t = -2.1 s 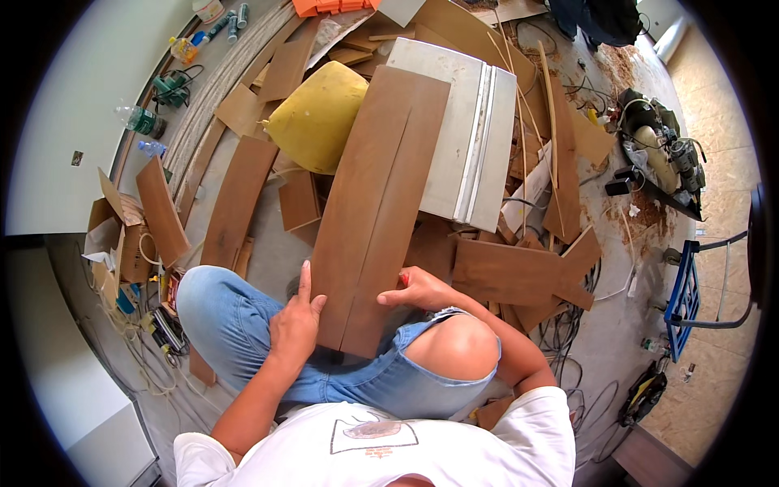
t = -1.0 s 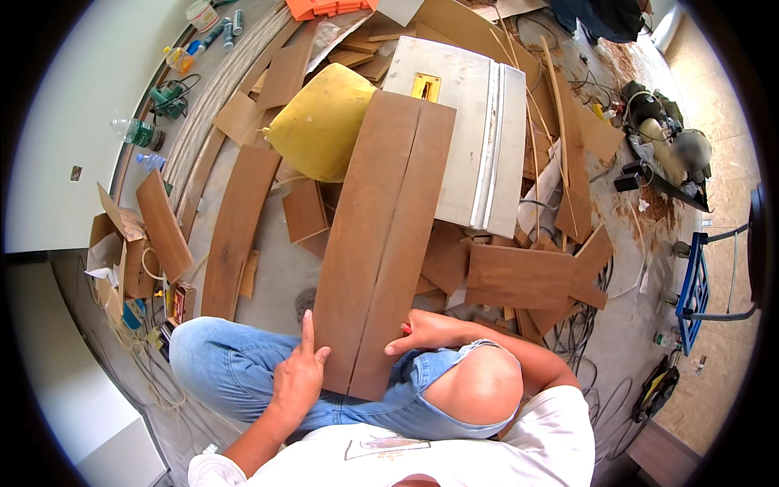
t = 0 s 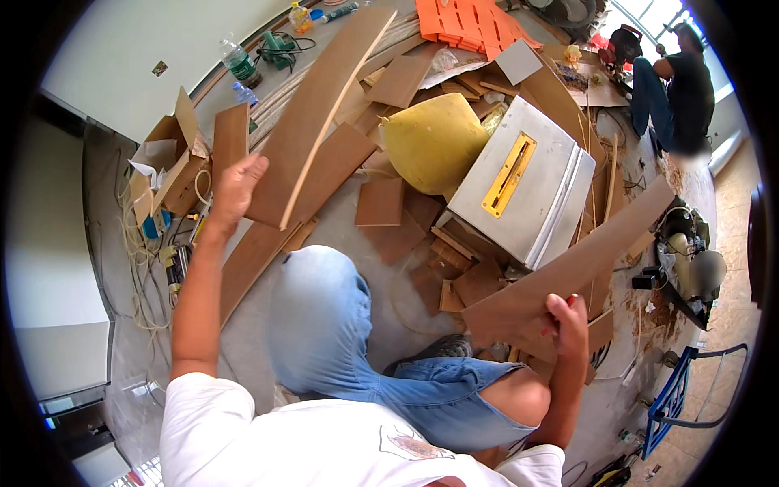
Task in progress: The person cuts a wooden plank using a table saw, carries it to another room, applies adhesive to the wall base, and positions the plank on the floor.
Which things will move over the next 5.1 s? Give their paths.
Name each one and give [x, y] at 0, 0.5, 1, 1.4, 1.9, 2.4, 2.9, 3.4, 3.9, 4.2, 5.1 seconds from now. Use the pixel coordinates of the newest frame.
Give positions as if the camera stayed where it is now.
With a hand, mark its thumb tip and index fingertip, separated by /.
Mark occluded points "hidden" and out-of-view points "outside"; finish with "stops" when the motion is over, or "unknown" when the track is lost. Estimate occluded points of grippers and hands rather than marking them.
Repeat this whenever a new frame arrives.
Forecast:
narrow wooden floor plank: [575, 270] [576, 276] [540, 233] [510, 163] [481, 190] [455, 223] [444, 232] [446, 229] [401, 133] [378, 112] [292, 271]
wider wooden plank offcut: [310, 110] [364, 140] [375, 130] stops
red pencil: [554, 331] [544, 307] [531, 276] [459, 242] [432, 247] [391, 301] [448, 324] [395, 300] [625, 192] hidden hidden
left hand: [264, 159]/[264, 154] [335, 175]/[336, 172] [363, 190]/[362, 175] [435, 295]/[445, 241] [421, 297]/[428, 268] [385, 340]/[389, 303] [368, 352]/[374, 327] [361, 358]/[369, 328] [328, 279]/[361, 256] [314, 276]/[356, 247] [277, 391]/[303, 368]
right hand: [550, 294]/[546, 293] [561, 302]/[551, 306] [505, 266]/[497, 273] [445, 243]/[455, 261] [431, 244]/[443, 263] [389, 299]/[412, 311] [382, 317]/[399, 322] [395, 298]/[413, 312] [618, 173]/[610, 177] [562, 137]/[565, 149] outside

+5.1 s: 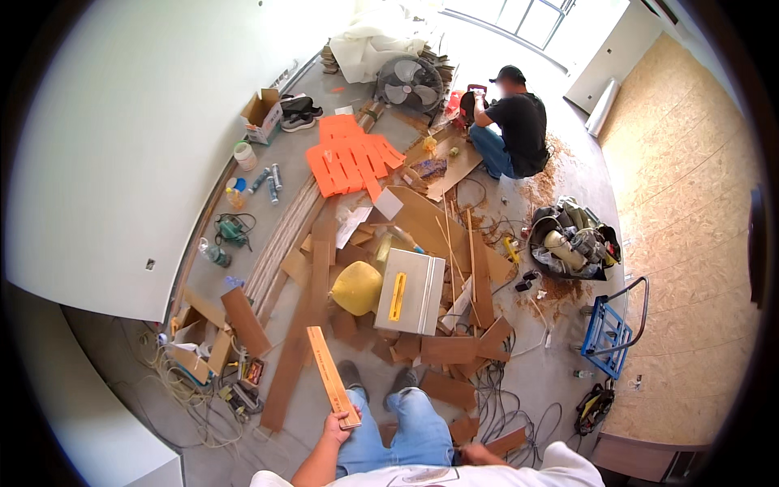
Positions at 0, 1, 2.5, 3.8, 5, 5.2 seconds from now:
narrow wooden floor plank: [331, 375] outside [151, 444] [64, 352] [27, 262] [23, 252]
red pencil: hidden hidden hidden [59, 282] [42, 229] [43, 241]
left hand: [346, 413]/[349, 404] outside [157, 453]/[161, 454] [64, 361]/[66, 362] [25, 273]/[27, 273] [21, 261]/[23, 261]
right hand: [459, 461]/[461, 458] [362, 400]/[363, 402] [154, 369]/[155, 368] [59, 284]/[59, 285] [42, 232]/[43, 233] [42, 242]/[43, 243]

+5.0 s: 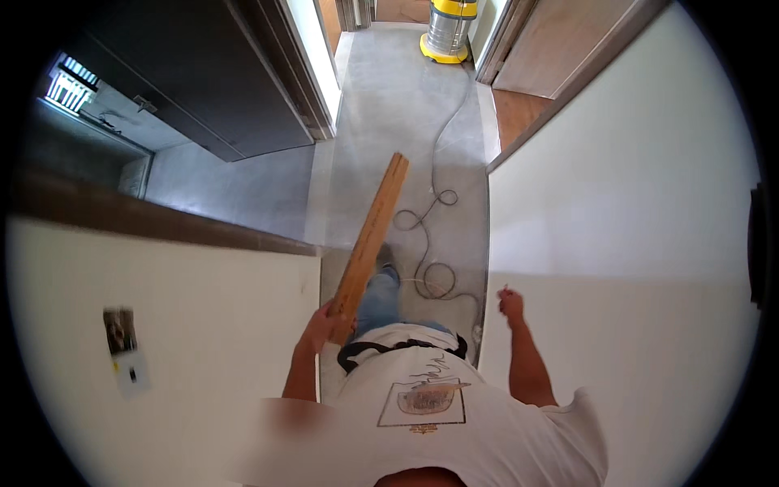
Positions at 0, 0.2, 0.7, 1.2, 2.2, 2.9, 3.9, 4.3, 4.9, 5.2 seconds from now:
narrow wooden floor plank: [370, 243] [383, 170] [397, 78] [412, 31] outside outside outside outside outside outside
red pencil: [505, 290] [472, 300] [479, 176] [402, 37] outside outside outside outside outside outside
left hand: [343, 319]/[346, 307] [351, 226]/[360, 226] [388, 99]/[389, 107] [389, 39]/[386, 45] outside outside outside outside outside outside
right hand: [497, 293]/[495, 299] [467, 298]/[467, 306] [476, 182]/[478, 186] [402, 44]/[400, 39] outside outside outside outside outside outside

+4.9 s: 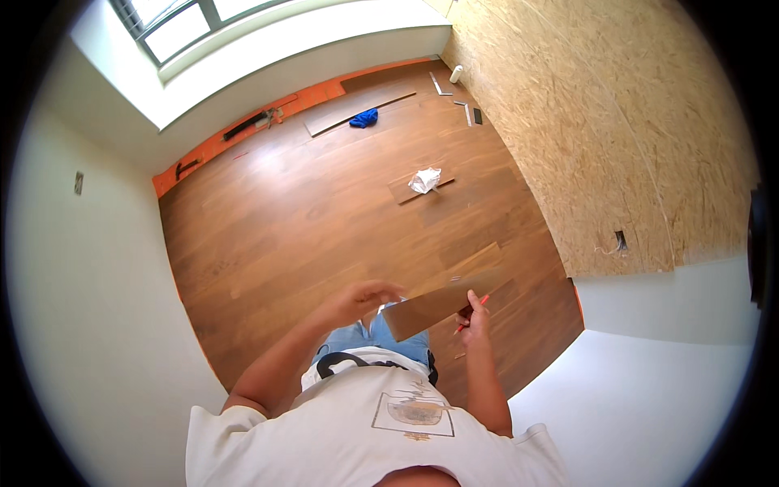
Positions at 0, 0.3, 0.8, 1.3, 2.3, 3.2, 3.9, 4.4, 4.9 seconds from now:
narrow wooden floor plank: [444, 304] [452, 222] [437, 107] [440, 41] [427, 40] [399, 89] stops
red pencil: [475, 310] [476, 239] [457, 112] [429, 49] [457, 56] [449, 98] stops
white glue bottle: [456, 74] [456, 74] [456, 74] [456, 74] [456, 74] [456, 74] [432, 58] [432, 45] [424, 52]
left hand: [390, 303]/[401, 290] [395, 204]/[397, 209] [386, 100]/[384, 103] [420, 52]/[419, 38] [413, 31]/[416, 39] [390, 91]/[398, 85] stops
right hand: [468, 291]/[466, 298] [471, 221]/[469, 227] [448, 104]/[449, 109] [419, 47]/[425, 55] [456, 56]/[458, 59] [457, 93]/[465, 94] [437, 57]/[438, 52] [428, 43]/[427, 40] [421, 54]/[422, 47]

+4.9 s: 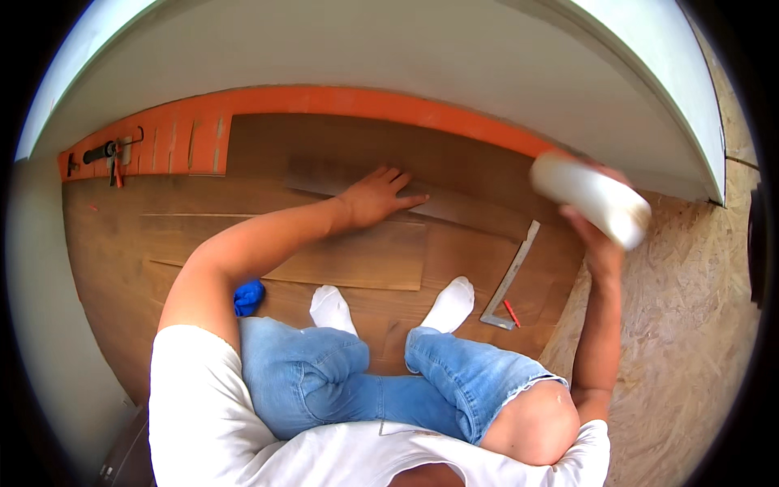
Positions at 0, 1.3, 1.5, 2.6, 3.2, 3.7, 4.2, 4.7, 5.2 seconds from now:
white glue bottle: [590, 198] [571, 164] [550, 152] [584, 193] [590, 187] [562, 181] [516, 174] [548, 163] [504, 130]
left hand: [390, 205]/[423, 197] [395, 207]/[429, 200] [394, 203]/[427, 198] [387, 208]/[422, 197] [393, 205]/[425, 197] [415, 207]/[437, 199] [412, 206]/[432, 197] [401, 207]/[428, 199] [388, 206]/[423, 200]
right hand: [571, 206]/[602, 172] [568, 165]/[585, 150] [554, 149]/[567, 139] [599, 189]/[597, 183] [604, 191]/[610, 177] [567, 189]/[588, 166] [532, 181]/[552, 155] [551, 162]/[561, 151] [513, 126]/[523, 117]

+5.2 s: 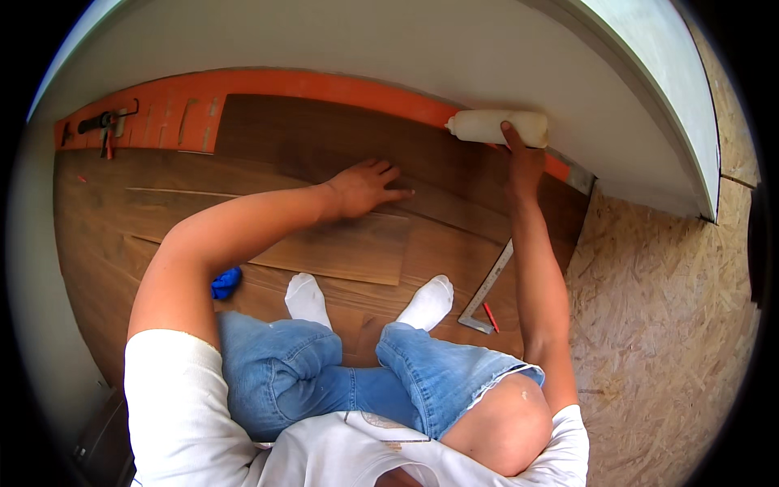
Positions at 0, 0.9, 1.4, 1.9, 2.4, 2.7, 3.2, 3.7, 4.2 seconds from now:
white glue bottle: [498, 127] [477, 116] [528, 142] [510, 131] [518, 133] [538, 147] [571, 167] [536, 141] [532, 139]
right hand: [507, 124]/[518, 117] [488, 112]/[498, 107] [536, 138]/[545, 137] [513, 129]/[522, 126] [525, 130]/[533, 128] [547, 144]/[558, 144] [577, 166]/[588, 162] [541, 143]/[549, 136] [541, 138]/[546, 133]

